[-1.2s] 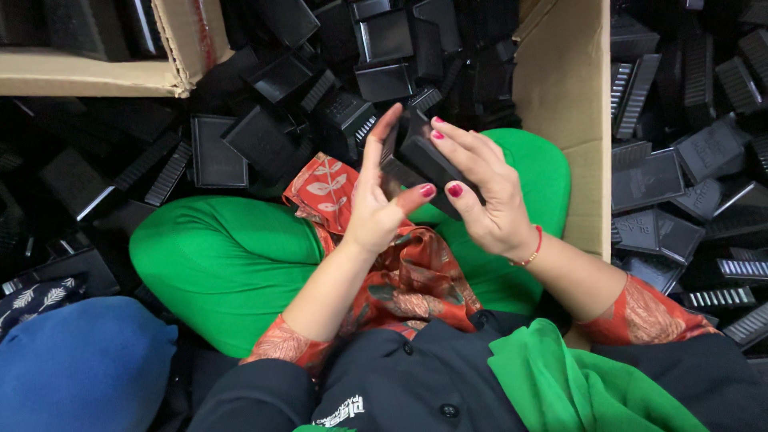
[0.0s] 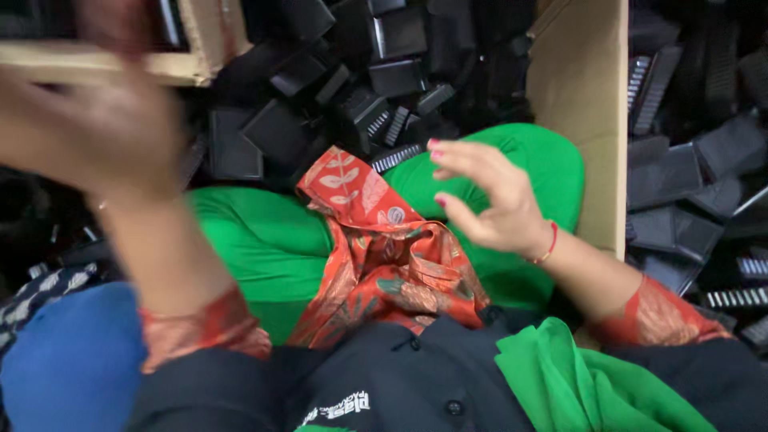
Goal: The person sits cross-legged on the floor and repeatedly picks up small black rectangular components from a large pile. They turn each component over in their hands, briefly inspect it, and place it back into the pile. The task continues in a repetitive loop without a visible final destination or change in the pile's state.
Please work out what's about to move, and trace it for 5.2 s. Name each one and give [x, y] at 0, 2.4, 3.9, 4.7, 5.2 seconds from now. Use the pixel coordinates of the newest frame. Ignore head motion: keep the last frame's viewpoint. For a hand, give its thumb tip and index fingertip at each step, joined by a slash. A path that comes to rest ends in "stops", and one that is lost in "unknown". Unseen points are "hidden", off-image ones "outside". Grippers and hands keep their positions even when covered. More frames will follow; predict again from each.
ribbed black plastic case half: hidden [501, 129] [450, 180] [445, 158] [426, 171]
plain black plastic case half: hidden hidden [387, 109] [417, 118] [419, 188]
right hand: [443, 197]/[439, 156] [526, 126]/[491, 109] [496, 172]/[439, 125] [457, 176]/[448, 119] [442, 207]/[427, 158]

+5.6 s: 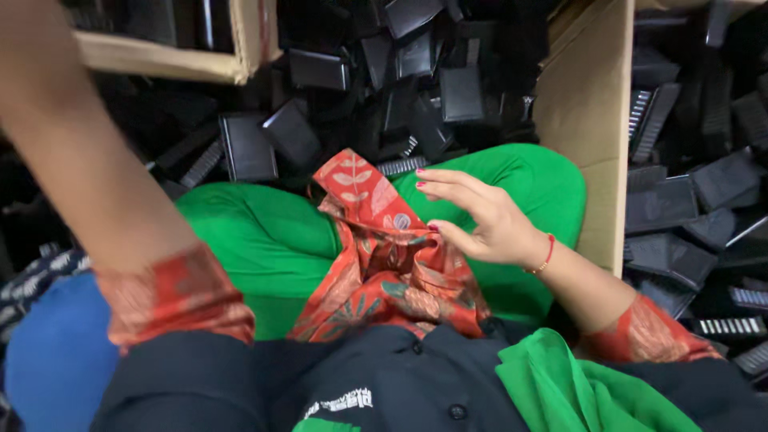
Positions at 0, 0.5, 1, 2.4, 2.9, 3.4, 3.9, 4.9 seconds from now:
ribbed black plastic case half: [318, 70] [327, 81] [458, 192] [495, 134] [470, 158] [438, 182] hidden hidden
plain black plastic case half: hidden hidden hidden [450, 147] [439, 165] [433, 198] hidden hidden
right hand: [436, 226]/[423, 189] [456, 203]/[449, 178] [492, 177]/[467, 146] [484, 164]/[511, 104] [476, 193]/[474, 134] [453, 216]/[444, 163] [456, 205]/[453, 157] [497, 175]/[499, 120]

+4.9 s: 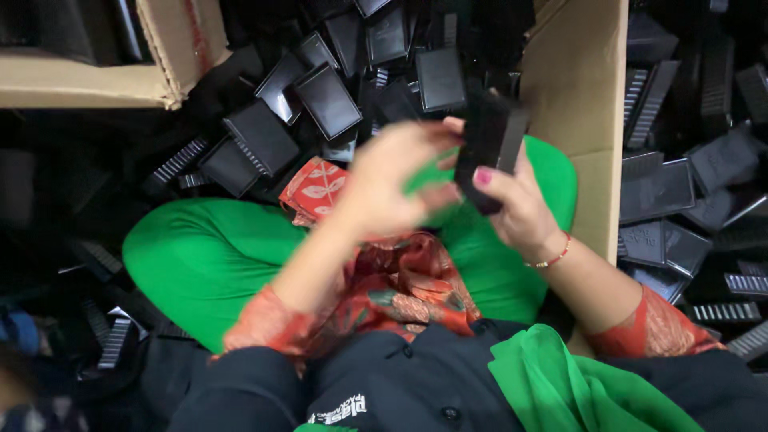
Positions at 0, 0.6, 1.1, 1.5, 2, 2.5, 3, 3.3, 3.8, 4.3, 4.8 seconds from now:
ribbed black plastic case half: [490, 150] [505, 128] [462, 133] [443, 144] [431, 170] [404, 199] hidden hidden hidden hidden hidden
plain black plastic case half: hidden hidden [343, 123] [404, 160] [403, 148] [405, 218] hidden hidden hidden hidden hidden
ribbed black plastic case half: hidden hidden hidden [316, 99] [316, 99] [316, 99] [316, 99] [329, 89] [435, 193] [506, 121] [492, 121]
left hand: [435, 179]/[434, 132] [322, 81]/[316, 62] [317, 104]/[309, 97] [407, 178]/[397, 107] [423, 177]/[403, 127] [403, 211]/[367, 184] [121, 19]/[109, 28] [335, 99]/[318, 40] [412, 189]/[420, 179] [403, 42]/[376, 25] [385, 71]/[349, 34]
right hand: [480, 174]/[480, 109] [511, 136]/[499, 100] [453, 181]/[478, 100] [450, 176]/[459, 111] [454, 195]/[437, 143] [428, 230]/[404, 181] [425, 218]/[408, 171] [433, 205]/[416, 166] [445, 199]/[425, 146] [518, 128]/[503, 104] [506, 130]/[493, 101]

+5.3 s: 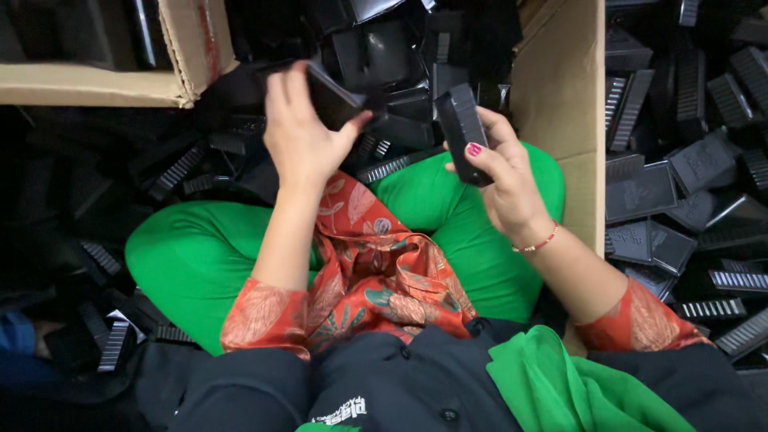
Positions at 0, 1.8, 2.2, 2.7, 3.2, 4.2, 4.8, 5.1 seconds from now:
ribbed black plastic case half: hidden hidden [391, 61] [391, 70] [525, 138] [449, 148] [420, 197] [413, 213]
plain black plastic case half: hidden hidden hidden hidden hidden [412, 167] [393, 164] [405, 226]
left hand: [361, 110]/[299, 64] outside/[49, 0] [392, 61]/[378, 40] [381, 66]/[382, 37] [359, 75]/[371, 61] [411, 181]/[400, 120] [409, 203]/[392, 137] [415, 235]/[376, 172]
right hand: [474, 147]/[467, 110] [419, 219]/[402, 178] [429, 212]/[417, 184] [462, 178]/[486, 102] [524, 140]/[489, 121] [460, 178]/[451, 126] [425, 234]/[415, 167] [425, 240]/[404, 189]

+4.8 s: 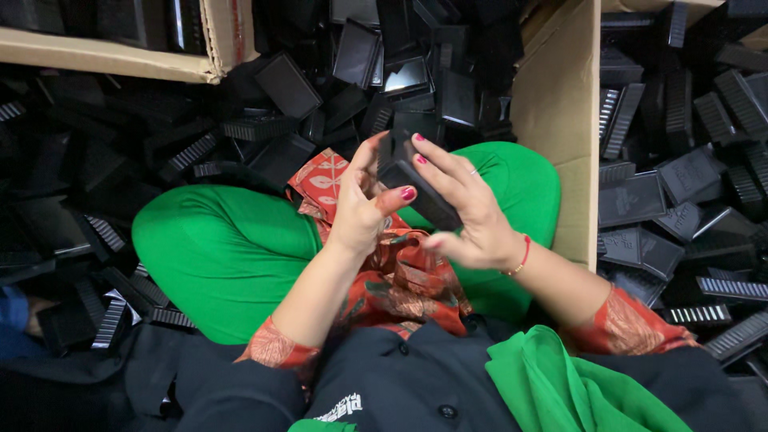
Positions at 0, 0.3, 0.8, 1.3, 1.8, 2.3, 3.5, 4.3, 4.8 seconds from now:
ribbed black plastic case half: [422, 190] [415, 206] hidden hidden hidden hidden hidden hidden hidden
plain black plastic case half: [398, 158] [407, 218] hidden hidden hidden hidden hidden hidden hidden
ribbed black plastic case half: [288, 85] [288, 85] [288, 85] [288, 85] [452, 199] [464, 136] [436, 157] [459, 145] [418, 176]
plain black plastic case half: hidden hidden hidden hidden hidden [359, 112] [406, 151] [409, 168] [401, 144]
left hand: [412, 195]/[398, 134] [416, 225]/[382, 165] [164, 42]/[142, 24] [301, 96]/[307, 81] [451, 174]/[459, 160] [369, 120]/[362, 108] [416, 167]/[408, 123] [406, 180]/[409, 125] [400, 173]/[400, 140]
right hand: [425, 225]/[420, 158] [425, 233]/[408, 183] [424, 213]/[415, 184] [437, 190]/[427, 166] [460, 181]/[429, 153] [499, 129]/[462, 125] [452, 184]/[445, 129] [462, 185]/[458, 115] [437, 212]/[430, 151]

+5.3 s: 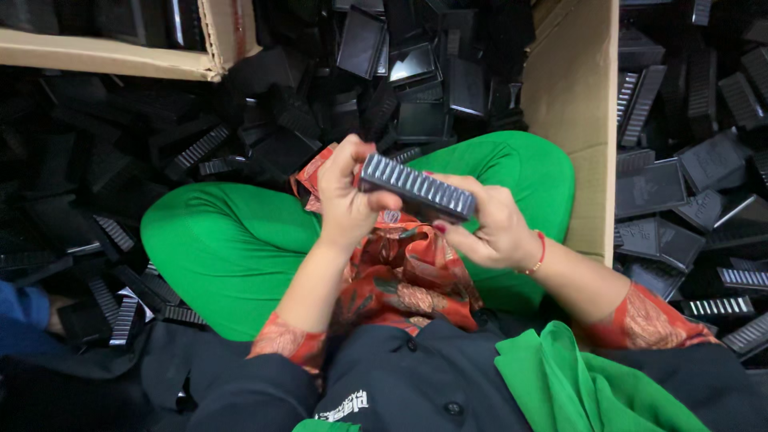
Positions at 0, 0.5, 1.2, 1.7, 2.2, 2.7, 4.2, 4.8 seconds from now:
ribbed black plastic case half: hidden hidden hidden [404, 115] [492, 157] [499, 141] [447, 161] [425, 181]
flat glossy black plastic piece: hidden hidden hidden [410, 156] [399, 210] stops
plain black plastic case half: hidden hidden hidden hidden hidden [415, 80] [420, 166] [418, 196]
left hand: [405, 203]/[379, 157] [94, 11]/outside [439, 118]/[427, 91] [414, 135]/[374, 126] [439, 82]/[438, 93] [409, 110]/[410, 94] [433, 183]/[421, 126] [424, 199]/[397, 151]
right hand: [439, 223]/[429, 174] [435, 210]/[423, 174] [430, 214]/[420, 191] [444, 183]/[446, 129] [470, 176]/[512, 105] [521, 133]/[491, 108] [461, 184]/[451, 133] [438, 212]/[428, 163]

